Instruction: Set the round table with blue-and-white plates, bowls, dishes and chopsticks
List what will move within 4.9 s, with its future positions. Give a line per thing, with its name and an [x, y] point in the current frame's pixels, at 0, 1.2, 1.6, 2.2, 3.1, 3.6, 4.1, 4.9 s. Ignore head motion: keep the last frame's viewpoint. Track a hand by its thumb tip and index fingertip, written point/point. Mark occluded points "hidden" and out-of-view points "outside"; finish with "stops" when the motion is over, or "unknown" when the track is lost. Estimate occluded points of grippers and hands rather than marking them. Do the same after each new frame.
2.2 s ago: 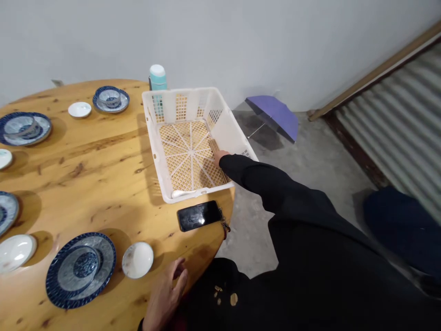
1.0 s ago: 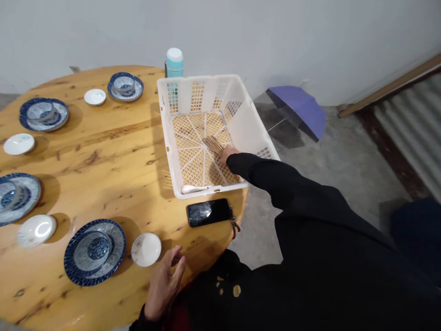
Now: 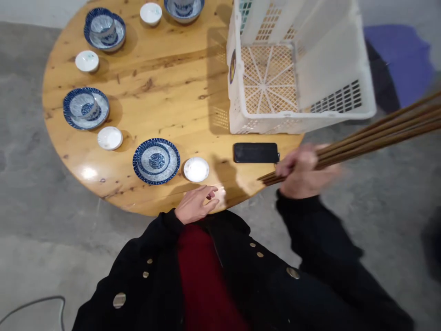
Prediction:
bunch of wooden chopsticks: [351, 147] [187, 200] [189, 180] [183, 180] [189, 186] [185, 185] [158, 183] [153, 185]
pair of wooden chopsticks: hidden hidden hidden hidden [199, 183] [202, 187] [214, 169] [198, 167]
left hand: [218, 200]/[219, 189] [193, 205]/[198, 191] [192, 209]/[190, 203] [181, 210]/[181, 212] [187, 211]/[186, 214] [188, 211]/[188, 215] [169, 204]/[170, 206] [164, 206]/[165, 210]
right hand: [290, 149]/[275, 156] [166, 201]/[173, 202] [162, 187]/[174, 198] [166, 178]/[172, 184] [195, 184]/[196, 190] [199, 182]/[202, 187] [217, 152]/[221, 158] [196, 151]/[198, 154]

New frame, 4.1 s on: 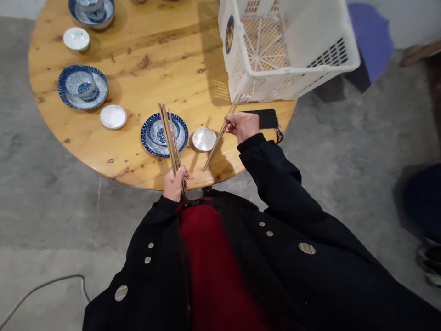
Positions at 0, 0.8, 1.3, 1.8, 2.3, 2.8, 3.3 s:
pair of wooden chopsticks: [222, 133] [203, 139] stops
right hand: [224, 116]/[227, 120] [200, 123]/[203, 124] [200, 124]/[203, 124] [205, 123]/[207, 126] [200, 139]/[204, 142] [201, 140]/[204, 143] [199, 132]/[202, 136]

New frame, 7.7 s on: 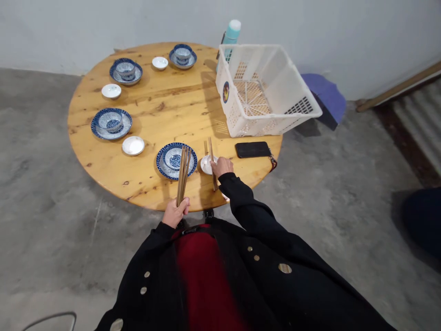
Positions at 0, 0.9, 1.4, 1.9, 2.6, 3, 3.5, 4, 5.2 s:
bunch of wooden chopsticks: [183, 179] [198, 182] [194, 188] [178, 189] [181, 185] [113, 188] [79, 203] [69, 184] [53, 131]
pair of wooden chopsticks: hidden hidden hidden hidden hidden [138, 180] [127, 170] [137, 148] hidden
left hand: [189, 199]/[188, 207] [202, 208]/[200, 217] [205, 196]/[199, 201] unknown
right hand: [212, 162]/[217, 164] [201, 175]/[204, 184] [200, 194]/[208, 200] [180, 193]/[185, 197] [180, 181]/[182, 185] [127, 181]/[138, 184] [115, 164]/[130, 168] [132, 141]/[135, 143] unknown

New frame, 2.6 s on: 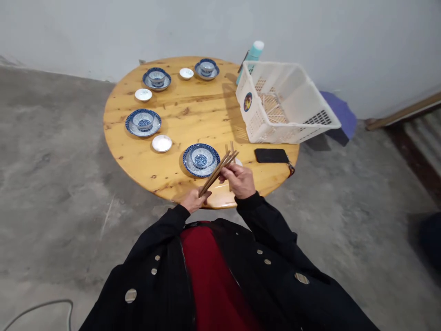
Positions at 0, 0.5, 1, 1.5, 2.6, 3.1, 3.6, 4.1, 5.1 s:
bunch of wooden chopsticks: [214, 176] [155, 173] [121, 184] [109, 170] [97, 122] [99, 117] [98, 116] [92, 115] [49, 103]
pair of wooden chopsticks: hidden [181, 166] [168, 158] [168, 144] hidden [166, 147] [163, 145] stops
left hand: [212, 193]/[208, 198] [170, 193]/[175, 199] [134, 201]/[142, 207] [117, 184]/[124, 189] [93, 137]/[98, 144] [94, 132]/[99, 139] [93, 131]/[98, 139] [80, 127]/[92, 140] [48, 124]/[66, 140]
right hand: [219, 169]/[219, 175] [173, 165]/[179, 170] [160, 152]/[169, 157] [163, 137]/[166, 138] unknown

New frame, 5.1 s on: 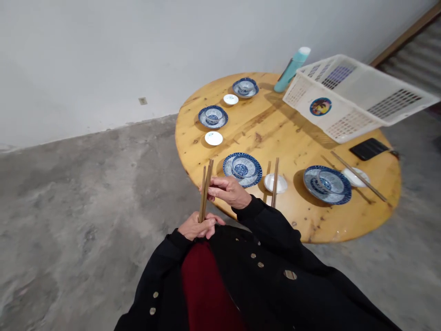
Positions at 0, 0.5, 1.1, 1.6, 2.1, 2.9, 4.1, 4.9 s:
bunch of wooden chopsticks: [205, 194] [162, 187] [170, 147] [182, 127] [195, 124] hidden [164, 100] [178, 90]
pair of wooden chopsticks: hidden [207, 171] [196, 142] [204, 136] [213, 134] [214, 138] stops
left hand: [216, 219]/[223, 226] [182, 200]/[191, 202] [173, 153]/[177, 159] [180, 138]/[180, 147] [192, 134]/[189, 139] unknown
right hand: [206, 189]/[204, 194] [212, 158]/[211, 163] [200, 129]/[201, 135] [208, 127]/[208, 131] [223, 126]/[223, 127] [227, 128]/[225, 131] [166, 91]/[168, 101] [184, 84]/[183, 92]

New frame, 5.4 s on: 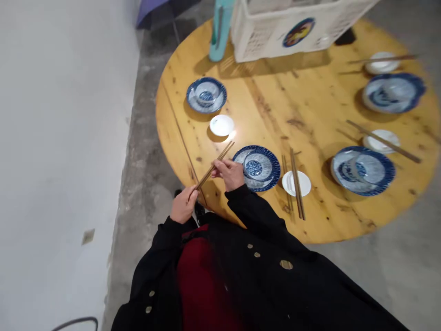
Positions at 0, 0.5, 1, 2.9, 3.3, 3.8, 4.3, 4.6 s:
bunch of wooden chopsticks: [214, 166] [219, 126] [222, 116] [219, 118] stops
left hand: [197, 191]/[201, 191] [202, 149]/[200, 158] [208, 133]/[206, 140] [202, 127]/[199, 135] [187, 133]/[186, 136] [187, 131]/[188, 134] [189, 150]/[190, 151] [198, 164]/[200, 163]
right hand: [213, 158]/[215, 165] [220, 115]/[222, 125] [231, 103]/[232, 109] [241, 103]/[238, 113] [208, 161]/[205, 168] [210, 173]/[208, 177] [222, 183]/[219, 188] [234, 196]/[231, 199]

